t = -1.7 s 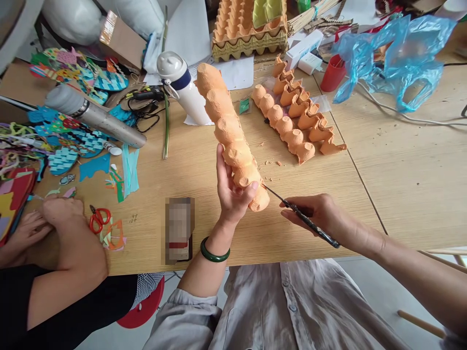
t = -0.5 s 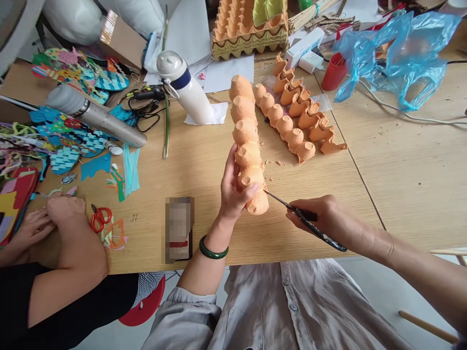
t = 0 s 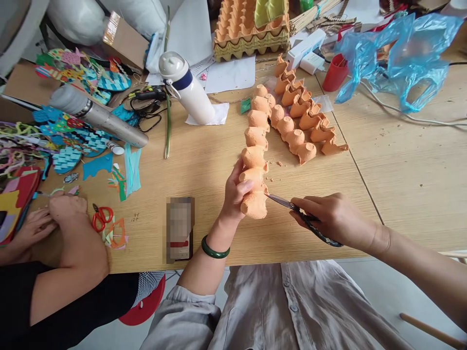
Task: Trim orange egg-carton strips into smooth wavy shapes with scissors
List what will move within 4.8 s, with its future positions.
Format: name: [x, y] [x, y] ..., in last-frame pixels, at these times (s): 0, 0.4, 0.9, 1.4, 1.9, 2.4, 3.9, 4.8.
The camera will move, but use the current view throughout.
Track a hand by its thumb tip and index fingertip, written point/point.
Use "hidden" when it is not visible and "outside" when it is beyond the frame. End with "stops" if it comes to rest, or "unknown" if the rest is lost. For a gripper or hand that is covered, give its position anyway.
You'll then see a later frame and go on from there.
orange egg-carton strip: [256, 151] [266, 157] [255, 152] [267, 158] [276, 161] [259, 151] [257, 150] [237, 149]
black-handled scissors: [298, 210] [293, 200] [305, 203] [312, 208] [302, 206] [287, 193] [295, 195] [299, 174]
left hand: [253, 179]/[256, 156] [251, 178]/[260, 164] [252, 182]/[255, 153] [263, 188]/[264, 157] [252, 186]/[265, 163] [241, 172]/[249, 161] [266, 185]/[248, 145] [234, 170]/[235, 148]
right hand: [295, 209]/[293, 209] [294, 199]/[288, 192] [298, 215]/[294, 215] [301, 220]/[315, 225] [301, 206]/[295, 203] [289, 193]/[284, 186] [302, 189]/[304, 191] [297, 183]/[300, 176]

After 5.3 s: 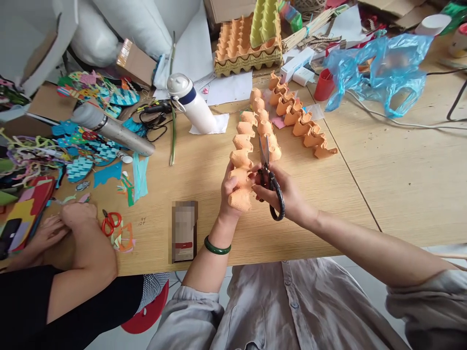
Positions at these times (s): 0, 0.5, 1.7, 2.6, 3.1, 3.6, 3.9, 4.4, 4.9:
orange egg-carton strip: [243, 158] [236, 157] [237, 162] [233, 144] [218, 157] [228, 160] [234, 162] [237, 167] [233, 163]
black-handled scissors: [268, 176] [279, 169] [311, 144] [274, 173] [271, 185] [267, 182] [268, 185] [268, 185] [272, 184]
jagged orange egg-carton strip: [301, 119] [301, 119] [315, 115] stops
left hand: [237, 173]/[244, 158] [240, 174]/[233, 151] [244, 173]/[234, 152] [262, 181]/[233, 150] [229, 167]/[225, 156] [229, 167]/[234, 159] [231, 167]/[240, 162] [231, 170]/[243, 167] [230, 168]/[236, 161]
right hand: [250, 190]/[253, 174] [279, 180]/[269, 167] [308, 152]/[313, 138] [261, 185]/[262, 173] [260, 197]/[260, 186] [273, 184]/[262, 176] [273, 184]/[260, 176] [271, 184]/[260, 177] [263, 191]/[262, 182]

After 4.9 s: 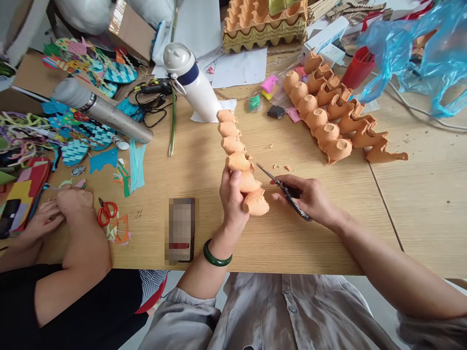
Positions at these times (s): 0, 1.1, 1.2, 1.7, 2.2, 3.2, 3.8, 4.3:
orange egg-carton strip: [239, 161] [229, 156] [230, 157] [232, 159] [238, 159] [253, 153] [259, 154] [257, 157]
black-handled scissors: [283, 189] [279, 203] [279, 203] [278, 202] [278, 200] [298, 193] [300, 197] [297, 198]
left hand: [236, 168]/[243, 158] [241, 174]/[236, 159] [241, 173]/[233, 157] [241, 171]/[236, 158] [249, 175]/[242, 160] [259, 180]/[245, 152] [265, 182]/[251, 153] [249, 178]/[258, 166]
right hand: [271, 196]/[271, 184] [269, 203]/[285, 218] [269, 201]/[284, 218] [266, 202]/[282, 217] [269, 201]/[278, 216] [285, 201]/[288, 204] [285, 200]/[305, 212] [287, 205]/[290, 211]

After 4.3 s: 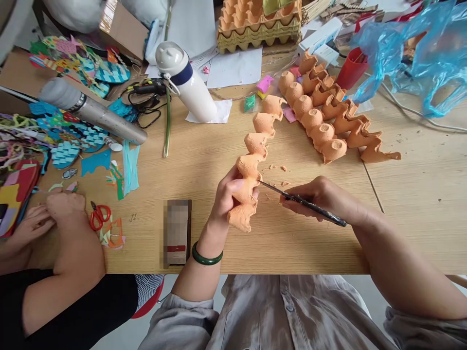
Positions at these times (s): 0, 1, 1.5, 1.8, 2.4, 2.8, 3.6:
orange egg-carton strip: [253, 158] [260, 163] [273, 177] [278, 175] [244, 155] [241, 149] [240, 155]
black-handled scissors: [293, 198] [298, 203] [301, 205] [295, 197] [287, 184] [294, 180] [279, 196]
left hand: [245, 179]/[254, 167] [253, 187]/[255, 158] [254, 196]/[269, 174] [245, 192]/[267, 182] [235, 175]/[245, 162] [244, 176]/[234, 146] [252, 172]/[252, 153]

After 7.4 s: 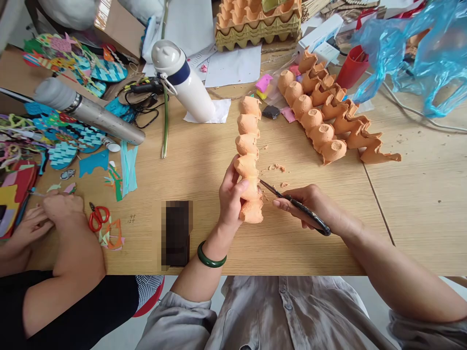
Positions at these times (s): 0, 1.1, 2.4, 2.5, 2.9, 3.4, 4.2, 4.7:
orange egg-carton strip: [248, 158] [237, 159] [235, 165] [236, 165] [234, 163] [236, 166] [226, 161] [245, 164]
black-handled scissors: [287, 199] [284, 193] [275, 191] [281, 185] [276, 192] [277, 190] [282, 184] [287, 180]
left hand: [247, 178]/[247, 156] [241, 176]/[240, 158] [232, 171]/[241, 170] [233, 171]/[241, 170] [229, 170]/[239, 171] [232, 170]/[241, 171] [232, 173]/[231, 159] [250, 184]/[247, 162]
right hand: [271, 207]/[293, 214] [273, 191]/[275, 205] [273, 193]/[270, 184] [273, 192]/[272, 182] [276, 195]/[269, 187] [279, 190]/[272, 182] [286, 184]/[278, 176] [282, 188]/[278, 177]

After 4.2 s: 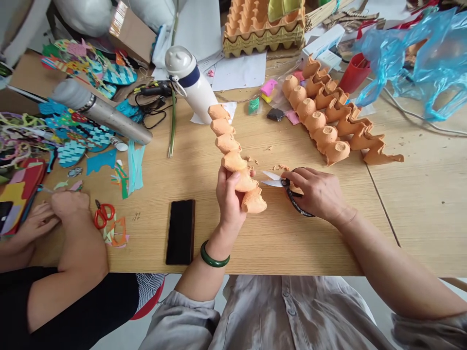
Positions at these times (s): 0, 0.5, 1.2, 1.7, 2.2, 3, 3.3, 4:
orange egg-carton strip: [233, 159] [252, 162] [263, 162] [265, 162] [281, 172] [260, 182] [263, 182] [263, 185]
black-handled scissors: [287, 184] [292, 180] [289, 182] [304, 175] [305, 163] [285, 174] [286, 174] [285, 179]
left hand: [240, 171]/[238, 158] [257, 181]/[253, 161] [271, 192]/[259, 163] [271, 188]/[260, 163] [259, 174]/[260, 166] stops
right hand: [290, 184]/[283, 176] [287, 187]/[283, 177] [287, 184]/[283, 176] [289, 177]/[285, 171] [286, 165]/[286, 166] [291, 181]/[277, 167] [293, 179]/[279, 170] [291, 181]/[278, 172]

